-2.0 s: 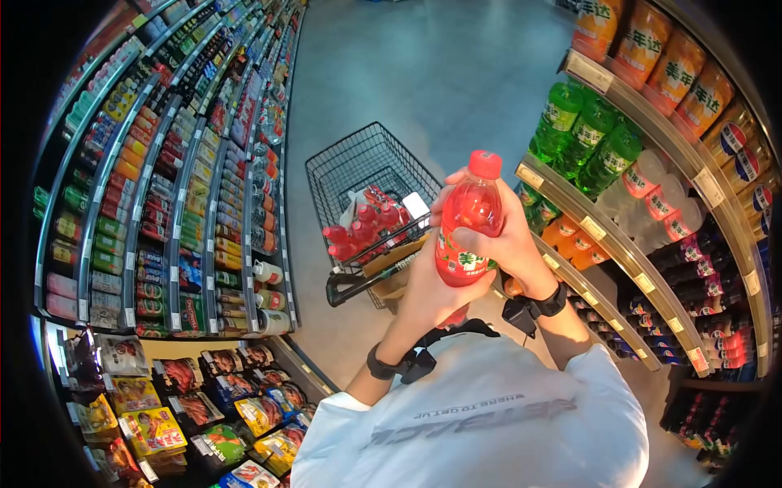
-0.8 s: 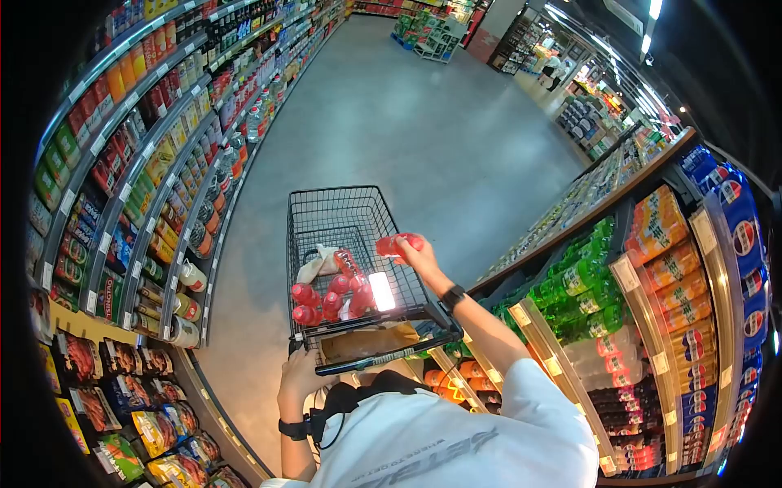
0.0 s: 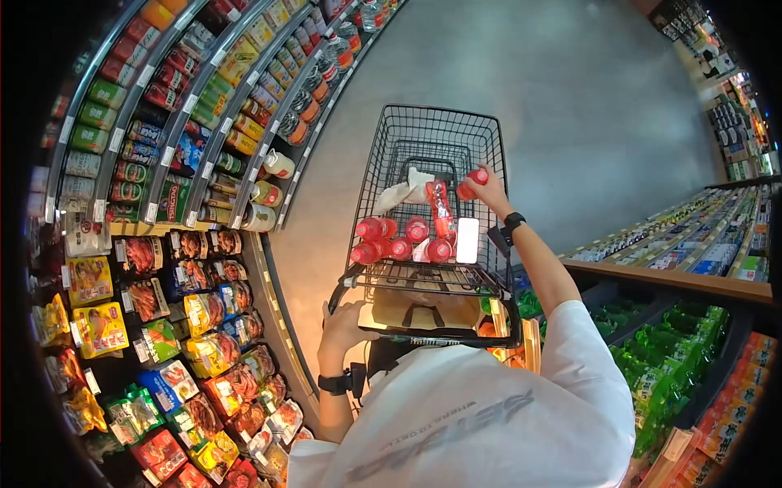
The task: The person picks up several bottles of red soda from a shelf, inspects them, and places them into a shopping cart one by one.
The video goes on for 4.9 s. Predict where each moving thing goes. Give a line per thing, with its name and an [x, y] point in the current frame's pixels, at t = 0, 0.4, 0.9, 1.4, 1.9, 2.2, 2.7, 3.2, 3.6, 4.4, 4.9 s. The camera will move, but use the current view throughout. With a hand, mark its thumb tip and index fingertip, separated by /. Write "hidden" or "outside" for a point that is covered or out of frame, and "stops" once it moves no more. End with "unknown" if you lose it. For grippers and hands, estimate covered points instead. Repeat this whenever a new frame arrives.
red soda bottle: [472, 184] [472, 185] [471, 187] [469, 183] [440, 222] [356, 239] [316, 285] [321, 291] stops
red soda bottle: [440, 207] [440, 207] [440, 207] [440, 207] [440, 207] [440, 207] [440, 207] [440, 207] [440, 207] [439, 206] [456, 181]
left hand: [378, 338]/[364, 303] [379, 339]/[365, 303] [378, 338]/[364, 303] [383, 315]/[368, 286] [446, 246]/[417, 193] [391, 246]/[358, 216] [346, 282]/[311, 268] [351, 287]/[316, 275] [352, 290]/[320, 277] stops
right hand: [465, 180]/[477, 167] [462, 182]/[479, 169] [469, 176]/[479, 172] [470, 175]/[478, 168] [439, 202]/[437, 190] [448, 180]/[442, 177] [448, 202]/[460, 210] [468, 254]/[473, 248] [457, 255]/[465, 241] [441, 234]/[454, 223] [457, 188]/[472, 171]

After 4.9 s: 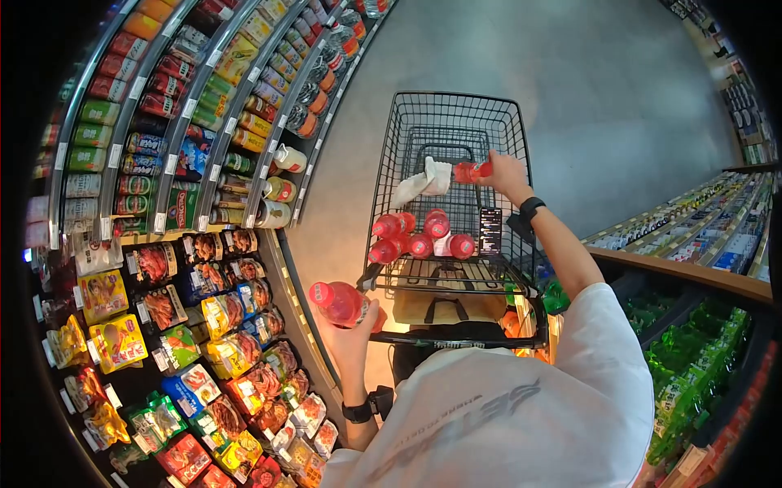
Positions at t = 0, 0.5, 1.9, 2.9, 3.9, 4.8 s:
red soda bottle: [343, 304] [344, 306] [353, 308] [358, 306] stops
red soda bottle: [477, 172] [486, 172] [497, 173] [509, 191] [496, 200] [463, 213]
left hand: [375, 303]/[338, 289] [379, 304]/[345, 292] [387, 306]/[350, 292] [391, 306]/[360, 293] [393, 307]/[360, 291] [395, 305]/[359, 287]
right hand: [478, 179]/[493, 161] [488, 177]/[495, 156] [491, 175]/[500, 162] [508, 186]/[515, 174] [489, 198]/[498, 186] [462, 219]/[466, 194]

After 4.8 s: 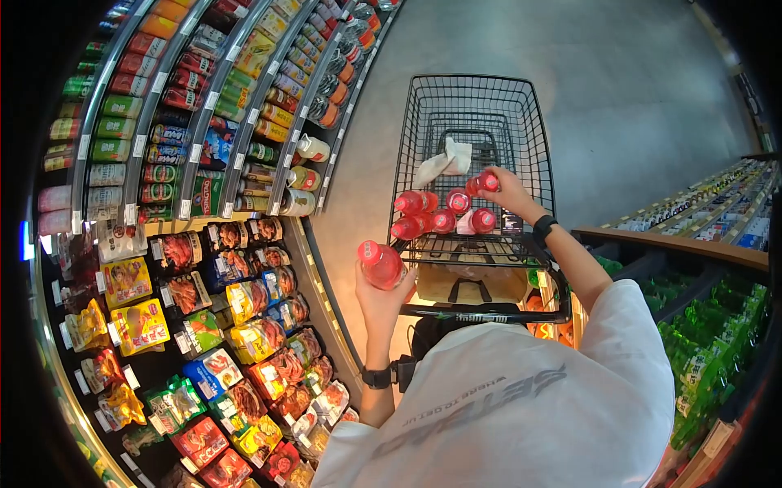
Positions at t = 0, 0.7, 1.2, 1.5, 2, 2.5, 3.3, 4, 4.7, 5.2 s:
red soda bottle: [382, 266] [368, 274] [375, 269] [372, 269] [421, 252] [473, 253] [471, 249] [450, 236] [473, 185] [498, 137]
left hand: [415, 269]/[379, 251] [400, 270]/[367, 259] [405, 268]/[376, 258] [403, 267]/[367, 253] [450, 277]/[421, 244] [496, 294]/[454, 239] [487, 300]/[451, 232] [460, 272]/[419, 229] [424, 256]/[387, 220] [383, 271]/[377, 260]
right hand: [481, 192]/[485, 168] [470, 192]/[474, 155] [471, 194]/[482, 154] [503, 172]/[522, 148] [527, 193]/[515, 175] [473, 218]/[473, 223] [475, 218]/[451, 205] [477, 221]/[443, 202] [521, 145]/[515, 154] [495, 126]/[507, 123]

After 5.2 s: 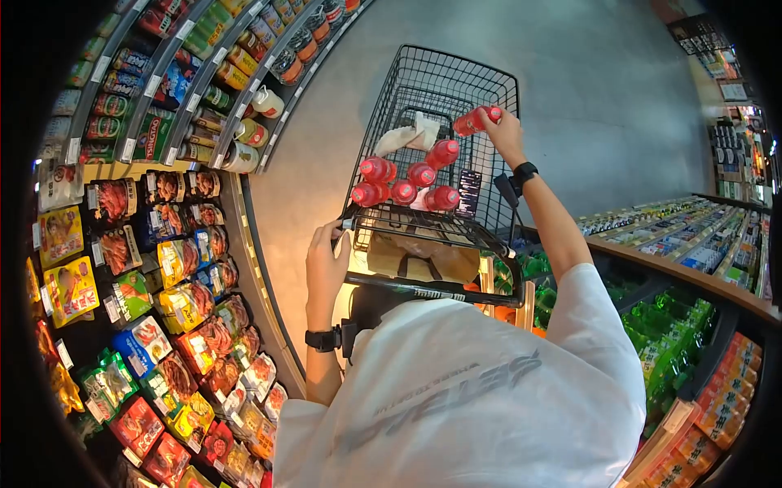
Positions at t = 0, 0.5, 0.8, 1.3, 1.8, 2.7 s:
red soda bottle: [475, 121] [459, 113] [459, 114] [478, 112] stops
black wire shopping cart: [440, 162] [440, 162] [440, 162] [439, 165] [434, 200] [469, 327]
left hand: [346, 236]/[341, 223] [351, 236]/[346, 224] [351, 238]/[348, 225] [371, 256]/[360, 233] [373, 312]/[376, 281] [449, 364]/[449, 367]
right hand: [480, 110]/[491, 110] [458, 103]/[469, 97] [457, 103]/[472, 96] [519, 117]/[531, 114] [545, 276]/[538, 266] [515, 430]/[517, 425]

